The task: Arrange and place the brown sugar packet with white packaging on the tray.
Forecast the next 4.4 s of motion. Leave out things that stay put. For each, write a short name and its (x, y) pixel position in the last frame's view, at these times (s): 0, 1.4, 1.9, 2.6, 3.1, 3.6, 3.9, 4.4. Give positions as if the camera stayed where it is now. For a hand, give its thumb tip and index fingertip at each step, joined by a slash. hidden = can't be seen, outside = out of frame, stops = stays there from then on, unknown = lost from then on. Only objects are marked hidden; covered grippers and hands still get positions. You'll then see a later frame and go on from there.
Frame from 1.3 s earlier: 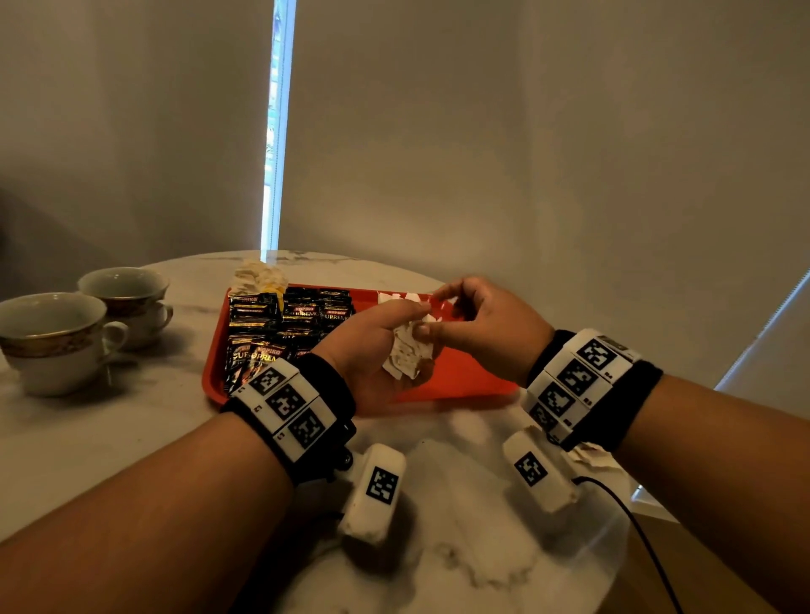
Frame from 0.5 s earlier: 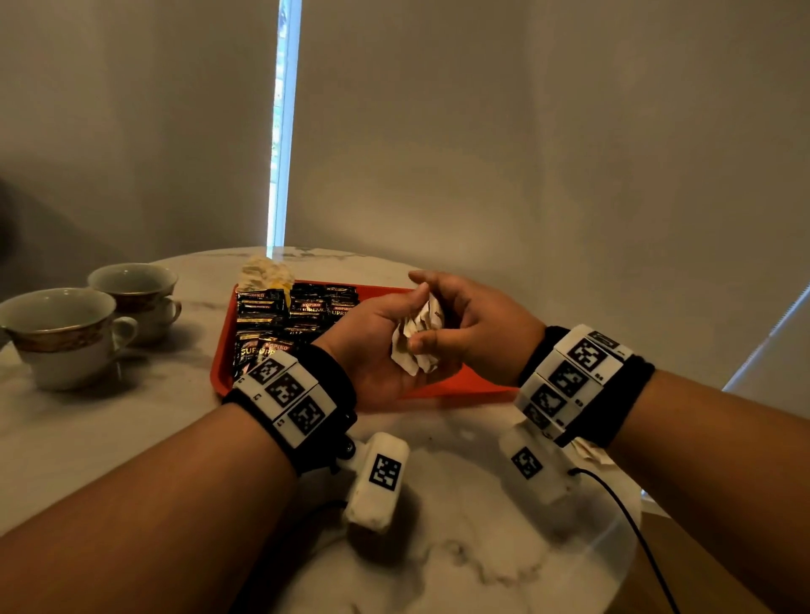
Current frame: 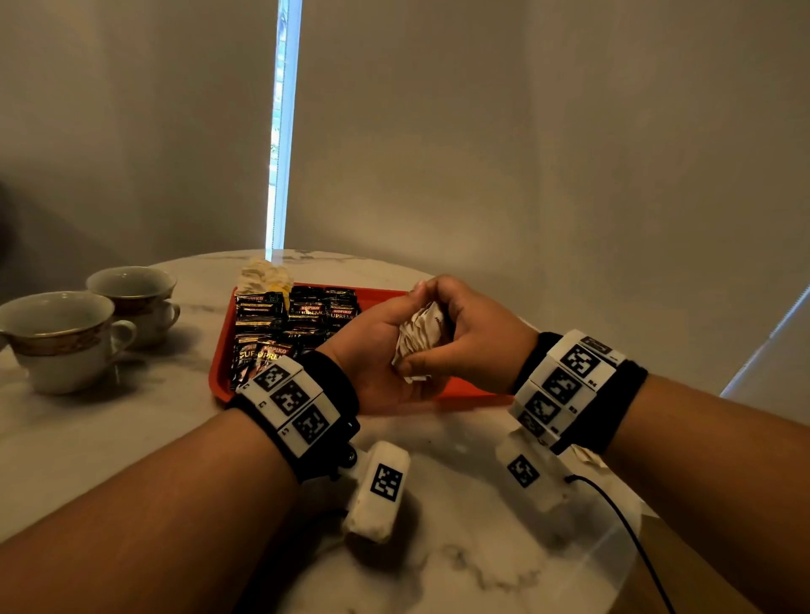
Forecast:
red plastic tray: (367, 347) (367, 347) (387, 359) (402, 378) (382, 383) stops
bunch of white sugar packets: (420, 334) (383, 296) (355, 286) (372, 285) (375, 242) (358, 281) (356, 291) (353, 300)
white brown sugar packet: hidden hidden hidden hidden hidden (400, 258) (408, 267) (398, 281)
left hand: (426, 283)/(460, 316) (387, 286)/(405, 264) (361, 267)/(370, 258) (379, 267)/(388, 258) (377, 230)/(390, 214) (369, 264)/(377, 249) (377, 265)/(376, 255) (380, 274)/(375, 269)
right hand: (402, 366)/(406, 306) (424, 329)/(422, 310) (415, 431)/(385, 422) (424, 459)/(396, 452) (433, 290)/(435, 271) (414, 261)/(390, 276) (386, 285)/(378, 275) (388, 287)/(383, 275)

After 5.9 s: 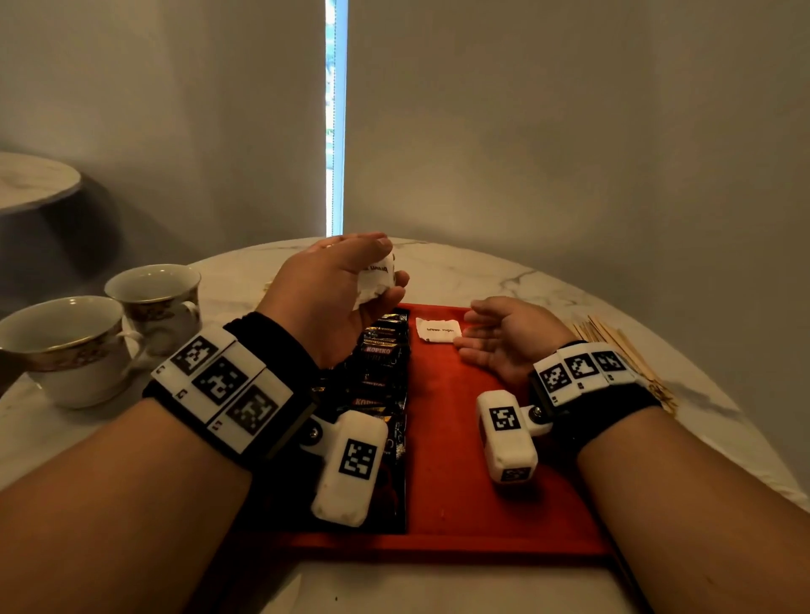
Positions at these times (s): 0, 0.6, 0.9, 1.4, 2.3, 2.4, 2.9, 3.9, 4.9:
bunch of white sugar packets: (376, 279) (377, 278) (384, 280) (391, 288) (398, 292) (400, 302) (389, 295) (386, 284) (387, 284)
white brown sugar packet: hidden hidden hidden (432, 262) (457, 288) (450, 291) (432, 278) (485, 290) (473, 331)
left hand: (387, 241)/(388, 240) (390, 240)/(390, 245) (384, 267)/(410, 244) (420, 264)/(418, 247) (420, 267)/(422, 255) (429, 266)/(429, 265) (408, 261)/(414, 258) (396, 249)/(404, 251) (392, 255)/(406, 251)
right hand: (467, 304)/(460, 320) (458, 301)/(446, 318) (476, 283)/(463, 294) (440, 277)/(440, 281) (457, 279)/(455, 264) (446, 280)/(442, 264) (449, 275)/(450, 272) (498, 295)/(485, 282) (480, 319)/(476, 319)

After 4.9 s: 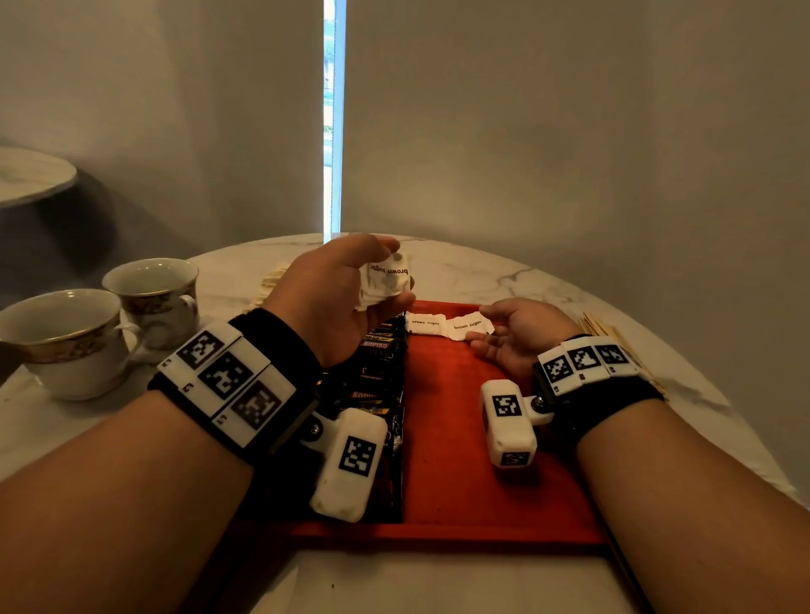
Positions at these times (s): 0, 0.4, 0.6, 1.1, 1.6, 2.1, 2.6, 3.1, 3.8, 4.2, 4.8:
bunch of white sugar packets: (385, 279) (385, 278) (388, 277) (387, 286) (387, 290) (386, 291) (388, 295) (387, 294) (379, 281) stops
white brown sugar packet: hidden hidden hidden (418, 254) (432, 256) (452, 289) (428, 275) (434, 275) (451, 310) (430, 324) (427, 325)
left hand: (390, 250)/(404, 246) (383, 268)/(406, 247) (381, 268)/(407, 246) (399, 268)/(403, 241) (403, 261)/(408, 243) (411, 258)/(416, 254) (407, 264)/(406, 253) (412, 255)/(407, 252) (395, 242)/(398, 239) (395, 248)/(399, 243) (393, 250)/(401, 244)
right hand: (477, 314)/(473, 315) (475, 307)/(472, 312) (474, 307)/(472, 311) (483, 243)/(470, 257) (443, 270)/(435, 265) (450, 272)/(444, 264) (444, 266)/(445, 265) (436, 286)/(442, 274) (462, 321)/(454, 313) (449, 322)/(436, 324) (454, 319)/(448, 320)

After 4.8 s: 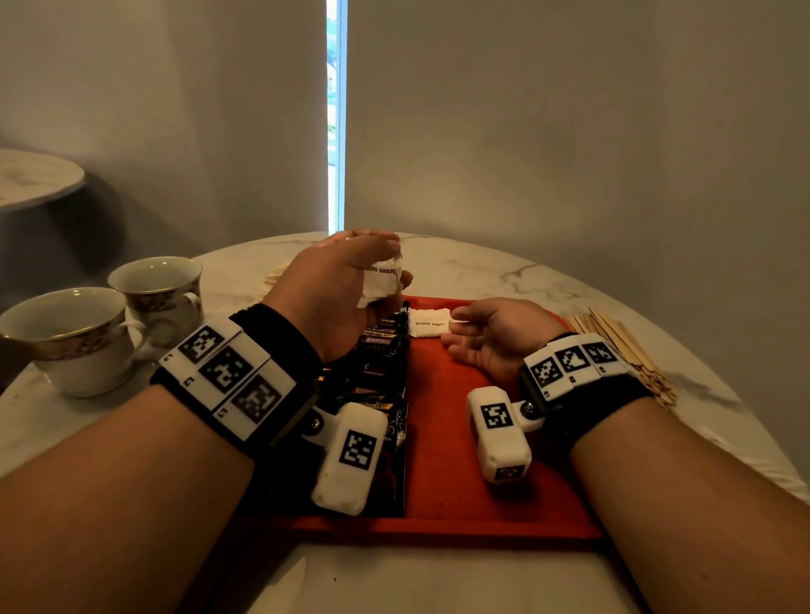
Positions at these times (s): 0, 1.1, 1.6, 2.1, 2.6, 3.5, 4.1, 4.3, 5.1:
bunch of white sugar packets: (381, 279) (393, 284) (396, 288) (388, 289) (390, 291) (385, 284) stops
white brown sugar packet: hidden (427, 245) (465, 260) (445, 269) (442, 278) (490, 258) (481, 315) (477, 317) (476, 323)
left hand: (394, 246)/(402, 239) (408, 257)/(410, 239) (430, 254)/(427, 249) (411, 239)/(416, 243) (418, 248)/(417, 256) (405, 237)/(410, 245) stops
right hand: (457, 315)/(451, 316) (437, 270)/(440, 273) (450, 257)/(440, 251) (456, 251)/(444, 254) (442, 259)/(438, 268) (506, 253)/(499, 248) (502, 327)/(482, 307) (501, 330)/(477, 310) (499, 322)/(485, 322)

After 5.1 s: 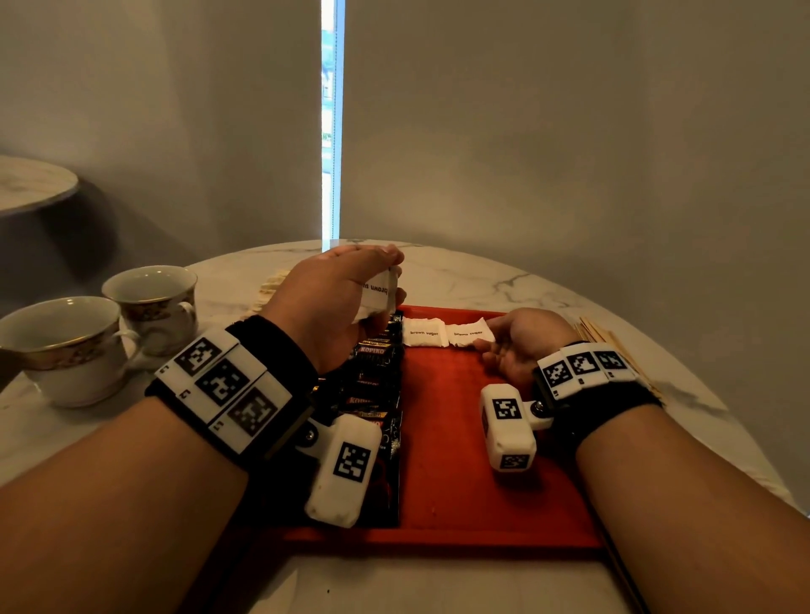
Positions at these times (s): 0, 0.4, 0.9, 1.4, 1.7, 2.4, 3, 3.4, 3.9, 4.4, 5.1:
bunch of white sugar packets: (377, 292) (378, 292) (382, 287) (388, 297) (389, 299) (390, 306) (377, 299) (378, 302) (378, 296) stops
white brown sugar packet: hidden hidden hidden (418, 263) (428, 260) (440, 296) (429, 283) (432, 284) (443, 279) (434, 332) (426, 338)
left hand: (395, 248)/(401, 255) (395, 251)/(401, 256) (381, 273)/(411, 253) (410, 270)/(408, 256) (408, 268)/(410, 257) (426, 273)/(421, 272) (406, 256)/(396, 260) (410, 259)/(404, 262) (401, 255)/(400, 261) (398, 250)/(397, 254) (395, 246)/(397, 252)
right hand: (492, 332)/(478, 331) (492, 318)/(487, 321) (487, 301)/(473, 316) (446, 263)/(430, 265) (436, 282)/(428, 277) (429, 273)/(432, 270) (462, 252)/(450, 264) (438, 266)/(432, 275) (464, 261)/(454, 270) (457, 343)/(436, 327) (442, 322)/(437, 328)

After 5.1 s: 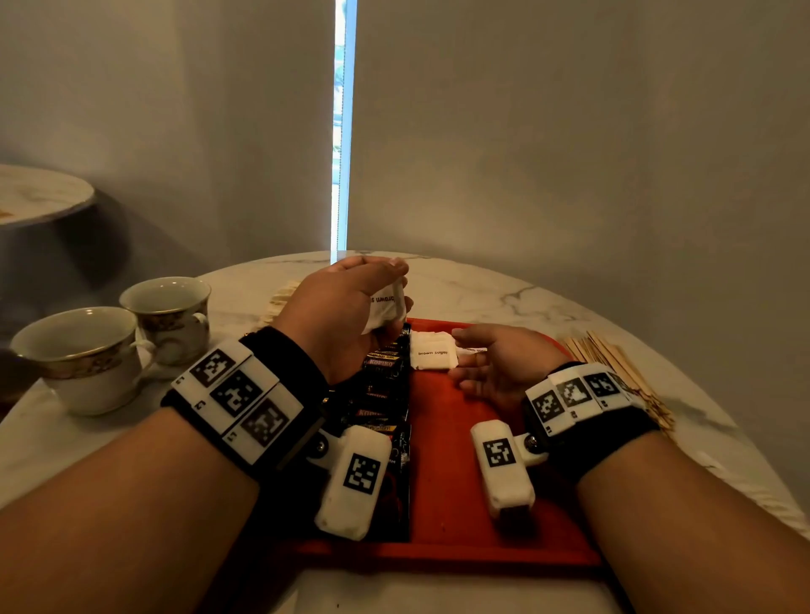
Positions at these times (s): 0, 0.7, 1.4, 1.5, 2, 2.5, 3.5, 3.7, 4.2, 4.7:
bunch of white sugar packets: (386, 306) (386, 306) (387, 305) (387, 305) (392, 300) (396, 314) (398, 326) (396, 320) (388, 315) (387, 315)
white brown sugar packet: hidden hidden hidden hidden hidden (434, 274) (441, 313) (440, 314) (433, 304) (432, 304)
left hand: (406, 261)/(407, 267) (406, 264)/(408, 268) (408, 264)/(409, 267) (407, 264)/(409, 268) (393, 282)/(418, 264) (420, 285)/(420, 267) (432, 290)/(430, 291) (428, 280)/(423, 286) (418, 270)/(410, 273) (417, 268)/(412, 273)
right hand: (450, 335)/(444, 341) (446, 330)/(440, 352) (457, 319)/(455, 349) (458, 317)/(454, 347) (459, 306)/(457, 330) (439, 299)/(436, 299) (439, 287)/(436, 286) (446, 285)/(440, 291) (457, 277)/(448, 290) (457, 283)/(447, 288)

